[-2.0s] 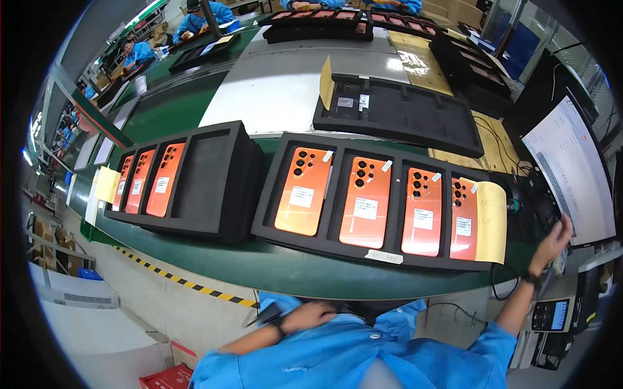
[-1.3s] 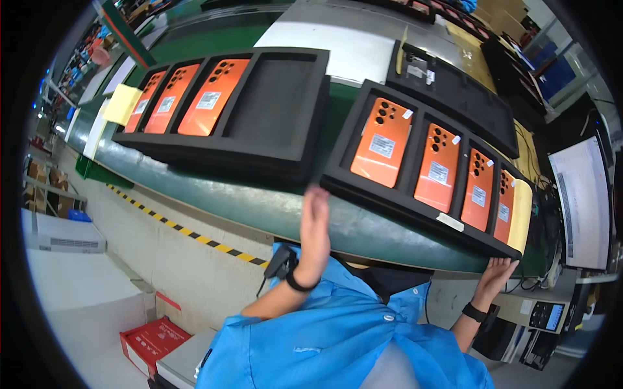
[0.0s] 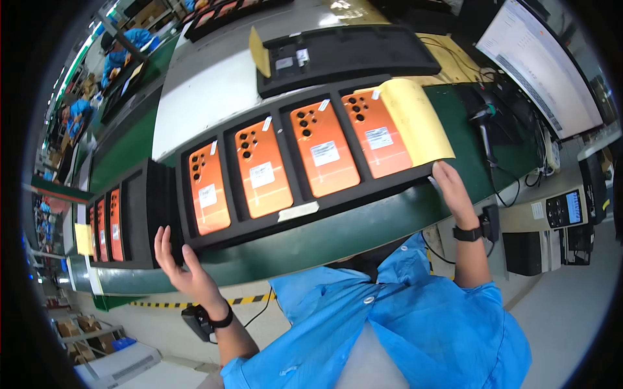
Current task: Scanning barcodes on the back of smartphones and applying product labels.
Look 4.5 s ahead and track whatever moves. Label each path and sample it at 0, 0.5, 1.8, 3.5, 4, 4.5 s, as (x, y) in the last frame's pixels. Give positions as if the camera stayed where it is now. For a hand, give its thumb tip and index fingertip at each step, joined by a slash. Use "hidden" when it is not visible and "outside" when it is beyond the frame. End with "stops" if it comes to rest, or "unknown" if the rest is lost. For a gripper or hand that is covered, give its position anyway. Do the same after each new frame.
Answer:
black handheld barcode scanner: (485, 131) (485, 131) (480, 172) (474, 156) stops
black computer mouse: hidden (501, 118) (495, 97) (470, 99) stops
left hand: (186, 244)/(171, 226) (405, 171)/(412, 155) (462, 217)/(467, 212) (448, 208)/(468, 200) stops
right hand: (430, 169)/(424, 165) (496, 122)/(499, 113) (498, 241)/(500, 234) (462, 104)/(465, 91) (463, 104)/(465, 91) (463, 106)/(470, 91)

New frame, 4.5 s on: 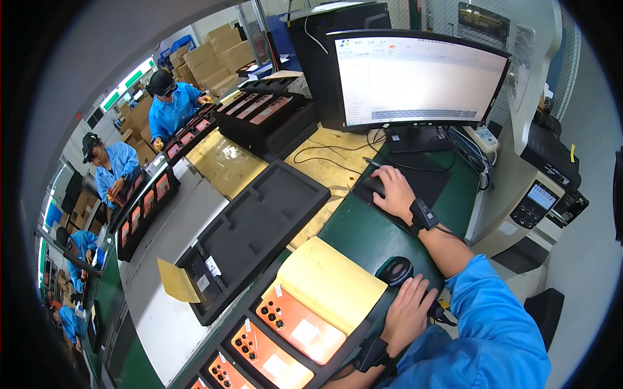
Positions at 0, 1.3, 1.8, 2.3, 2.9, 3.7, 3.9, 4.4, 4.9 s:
black handheld barcode scanner: (404, 278) (404, 278) (404, 277) (403, 278) (406, 275) (347, 349) (312, 368) (374, 257) (378, 267)
left hand: (423, 311)/(435, 290) (423, 310)/(436, 290) (423, 309)/(435, 289) (422, 309)/(434, 289) (428, 309)/(439, 287) (462, 340)/(461, 336) (466, 339)/(463, 336) (436, 316)/(438, 307) (425, 319)/(432, 310)
right hand: (377, 194)/(374, 174) (377, 193)/(376, 174) (377, 194)/(371, 180) (375, 193)/(370, 178) (382, 189)/(378, 175) (379, 325)/(366, 284) (336, 344)/(328, 312) (381, 235)/(381, 216) (377, 190)/(373, 175)

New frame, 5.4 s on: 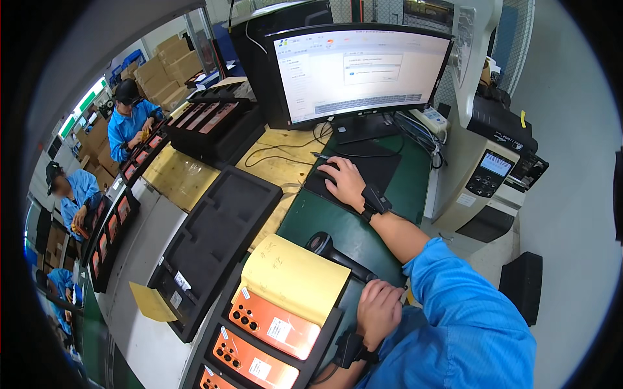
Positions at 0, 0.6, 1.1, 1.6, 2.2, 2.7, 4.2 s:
left hand: (396, 300)/(402, 292) (397, 298)/(402, 290) (399, 298)/(404, 288) (398, 298)/(403, 288) (397, 298)/(403, 289) (396, 297)/(403, 289) outside

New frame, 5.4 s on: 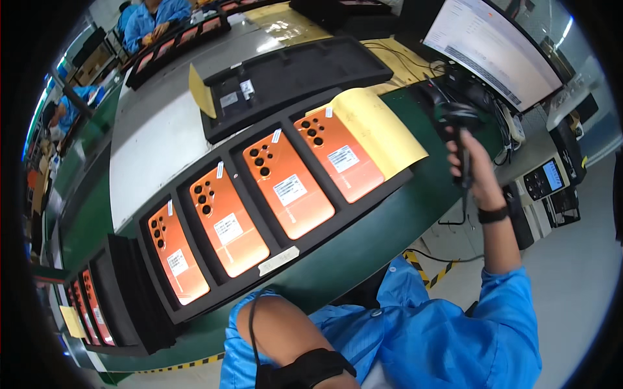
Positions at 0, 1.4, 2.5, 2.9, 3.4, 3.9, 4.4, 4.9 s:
black handheld barcode scanner: (460, 136) (322, 224) (203, 282) (197, 276) (612, 221) (456, 179) (433, 158) (433, 158)
right hand: (458, 135)/(440, 136) (358, 198)/(328, 217) (193, 269)/(197, 290) (189, 261)/(200, 290) (597, 211)/(599, 204) (455, 158)/(449, 157) (459, 150)/(453, 141) (499, 223)/(494, 218)

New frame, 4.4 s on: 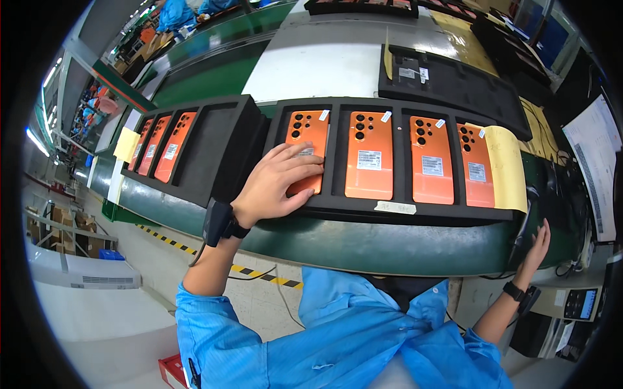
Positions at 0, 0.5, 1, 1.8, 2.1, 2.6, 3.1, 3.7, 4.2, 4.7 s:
strip of white printed labels: hidden (573, 337) (573, 337) (568, 333) (569, 332) (568, 335) (566, 335) (557, 338) (565, 325) (476, 131)
left hand: (302, 188)/(317, 167) (364, 236)/(378, 229) (449, 278)/(456, 282) (454, 275)/(462, 280) (454, 273)/(461, 279) (456, 271)/(459, 276) (455, 270)/(459, 275) (461, 272)/(467, 276) (481, 287)/(497, 290) (473, 126)/(474, 112)
right hand: (544, 228)/(544, 219) (533, 311)/(532, 305) (541, 361)/(544, 347) (546, 349)/(547, 341) (545, 344)/(546, 337) (544, 339)/(544, 333) (541, 337)/(540, 333) (529, 340)/(526, 342) (544, 334)/(549, 328) (494, 130)/(494, 122)

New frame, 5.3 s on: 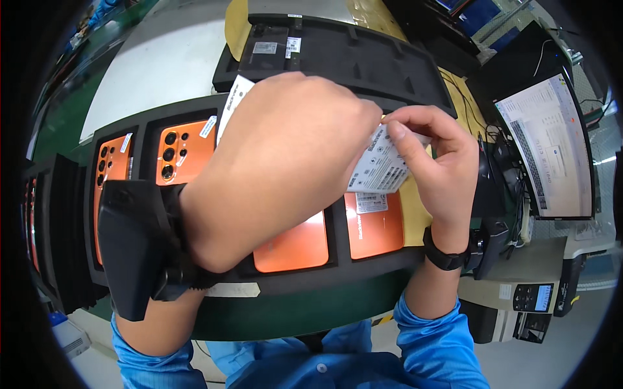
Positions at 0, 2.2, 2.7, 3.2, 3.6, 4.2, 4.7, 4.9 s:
strip of white printed labels: (237, 105) hidden hidden (199, 108) (290, 173) (299, 248) (296, 270) (298, 284)
white Blackview product label piece: (385, 163) (381, 92) (365, 88) (375, 69) (403, 126) stops
right hand: (392, 129)/(389, 123) (403, 93)/(402, 86) (394, 85)/(392, 90) (398, 94)/(405, 84) (425, 141)/(420, 140) (421, 151)/(414, 145) stops

